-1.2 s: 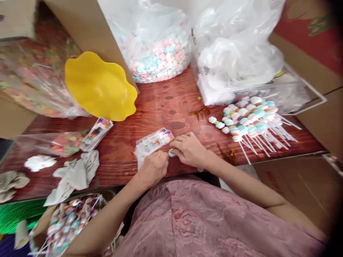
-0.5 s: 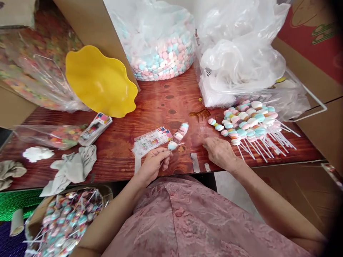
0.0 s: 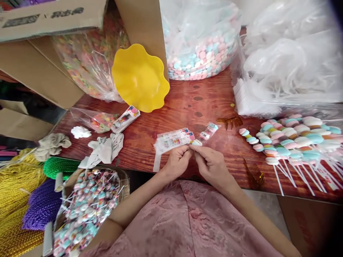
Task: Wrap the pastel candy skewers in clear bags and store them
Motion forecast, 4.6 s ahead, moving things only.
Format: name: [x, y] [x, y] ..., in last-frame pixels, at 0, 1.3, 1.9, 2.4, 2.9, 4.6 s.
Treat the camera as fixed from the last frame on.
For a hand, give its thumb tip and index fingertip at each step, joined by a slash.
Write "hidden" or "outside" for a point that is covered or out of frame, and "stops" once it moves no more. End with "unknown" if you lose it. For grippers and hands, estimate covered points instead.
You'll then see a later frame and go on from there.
pastel candy skewer in clear wrapper: [205, 135] [209, 144] [217, 215] [216, 217] [187, 165] hidden
gold twist tie: [191, 143] [189, 145] [190, 176] hidden hidden hidden
left hand: [194, 150]/[196, 157] [194, 154]/[188, 162] [193, 196]/[185, 192] [187, 187]/[183, 174] [195, 134]/[203, 126] [117, 183]/[115, 188]
right hand: [198, 154]/[188, 148] [194, 157]/[194, 158] [202, 189]/[184, 187] [195, 185]/[191, 189] [191, 137]/[192, 144] [195, 159]/[191, 161]

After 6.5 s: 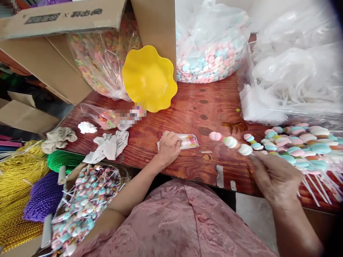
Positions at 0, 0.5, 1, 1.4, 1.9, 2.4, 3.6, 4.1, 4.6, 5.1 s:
pink and white candy skewer: [231, 142] [211, 143] [207, 146] [203, 151] [199, 153] [195, 154] [196, 156] [192, 157] [188, 158] [189, 160]
clear printed candy bag: [183, 141] [181, 143] [181, 142] [183, 144] [183, 145] [183, 147] [187, 156] [187, 156] [183, 157] [186, 159]
left hand: [180, 141]/[180, 145] [177, 144]/[176, 147] [178, 143]/[177, 146] [182, 148]/[181, 150] [184, 150]/[182, 152] [188, 155]/[187, 145] [193, 170]/[189, 158] [198, 170]/[190, 158] [194, 171]/[186, 159] [193, 169]/[187, 160]
right hand: [245, 158]/[244, 155] [228, 155]/[225, 152] [228, 156]/[224, 154] [229, 158]/[223, 155] [218, 160]/[215, 160] [217, 163]/[212, 159] [224, 159]/[217, 160] [218, 164]/[212, 166] [212, 165]/[208, 166] [207, 164]/[205, 168]

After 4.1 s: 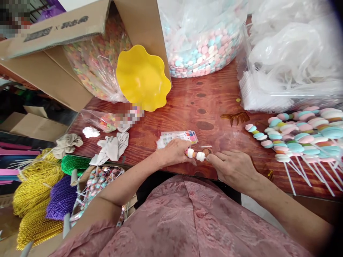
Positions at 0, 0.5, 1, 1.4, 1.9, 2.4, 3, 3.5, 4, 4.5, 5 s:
pink and white candy skewer: [190, 153] [186, 154] [188, 155] [186, 155] [180, 152] [182, 153] [180, 154] [178, 152] [178, 152] [178, 154] [176, 157]
clear printed candy bag: [185, 152] [181, 153] [185, 155] [181, 153] [177, 151] [180, 153] [180, 154] [178, 152] [177, 152] [177, 154] [174, 157]
left hand: [197, 165]/[189, 154] [193, 167]/[185, 155] [193, 165]/[186, 156] [189, 165]/[191, 146] [173, 151]/[176, 150] [184, 157]/[181, 154] [178, 156]/[179, 155] [183, 156]/[178, 154] [176, 153]/[175, 150] [181, 161]/[177, 157] [182, 170]/[178, 163]
right hand: [216, 158]/[211, 160] [209, 159]/[205, 160] [205, 158]/[203, 162] [197, 156]/[196, 160] [200, 155]/[196, 155] [202, 155]/[198, 158] [195, 160]/[193, 165] [197, 155]/[197, 159] [204, 155]/[205, 161] [203, 150]/[201, 156] [207, 151]/[200, 153]

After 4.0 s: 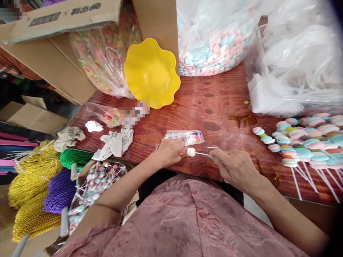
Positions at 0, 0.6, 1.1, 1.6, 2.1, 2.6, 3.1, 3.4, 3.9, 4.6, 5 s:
pink and white candy skewer: [185, 151] [185, 153] [184, 156] [181, 158] [177, 161] [199, 158] [195, 159] [184, 171] [194, 166] [206, 160] [200, 157]
clear printed candy bag: [183, 151] [183, 154] [182, 156] [180, 158] [178, 160] [199, 158] [195, 159] [184, 171] [194, 166] [207, 160] [201, 155]
gold twist tie: hidden hidden hidden hidden hidden hidden hidden hidden hidden [263, 164] [247, 153]
left hand: [182, 152]/[181, 149] [187, 160]/[184, 157] [190, 170]/[186, 163] [201, 169]/[200, 165] [197, 150]/[192, 155] [199, 139]/[200, 145] [204, 145]/[198, 152] [206, 162]/[195, 167] [199, 157]/[192, 162] [207, 162]/[199, 170] [202, 159]/[200, 164]
right hand: [214, 155]/[214, 161] [213, 150]/[210, 157] [216, 151]/[208, 154] [192, 158]/[190, 161] [203, 147]/[200, 152] [204, 142]/[201, 146] [209, 141]/[204, 143] [207, 161]/[195, 157] [205, 157]/[199, 152] [274, 165]/[270, 168] [242, 143]/[241, 148]

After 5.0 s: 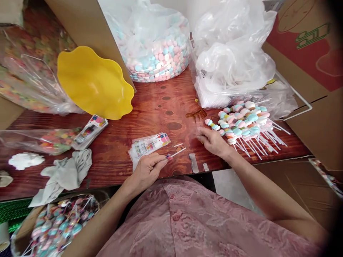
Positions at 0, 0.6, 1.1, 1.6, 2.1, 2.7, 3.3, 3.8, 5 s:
pink and white candy skewer: [166, 159] [161, 160] [162, 156] [162, 159] [162, 156] [154, 182] [160, 178] [158, 138] hidden
clear printed candy bag: [167, 158] [161, 158] [162, 154] [162, 157] [162, 155] [155, 181] [161, 179] [159, 140] hidden
gold twist tie: [204, 143] [187, 136] [184, 135] [165, 147] [166, 152] [169, 166] [165, 163] [161, 160] hidden
left hand: [167, 161]/[168, 166] [168, 152]/[166, 160] [168, 147]/[168, 153] [165, 151]/[163, 160] [166, 148]/[164, 158] [174, 174]/[171, 179] [162, 190]/[162, 184] [164, 157]/[167, 156] [98, 205]/[101, 207]
right hand: [199, 136]/[200, 140] [194, 136]/[191, 138] [189, 138]/[187, 142] [168, 150]/[162, 144] [168, 156]/[174, 151] [177, 169]/[177, 176] [171, 182]/[170, 183] [164, 155]/[165, 162] [178, 162]/[175, 162]

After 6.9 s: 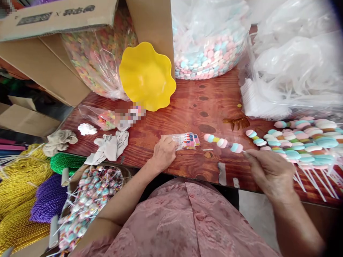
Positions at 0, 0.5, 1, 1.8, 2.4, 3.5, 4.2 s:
pink, blue and yellow candy skewer: [222, 143] [219, 147] [203, 146] [190, 150] [188, 151] [190, 160] [191, 158]
clear printed candy bag: [182, 142] [181, 144] [182, 143] [183, 148] [181, 149] [184, 157] [185, 152]
left hand: [175, 145]/[175, 149] [176, 146]/[172, 151] [175, 147]/[171, 150] [177, 149]/[173, 154] [179, 153]/[178, 144] [196, 177]/[192, 165] [184, 158]/[191, 143]
right hand: [247, 156]/[245, 155] [246, 156]/[242, 156] [225, 153]/[222, 154] [213, 153]/[208, 154] [210, 155]/[206, 155] [216, 161]/[207, 159] [221, 171]/[214, 174]

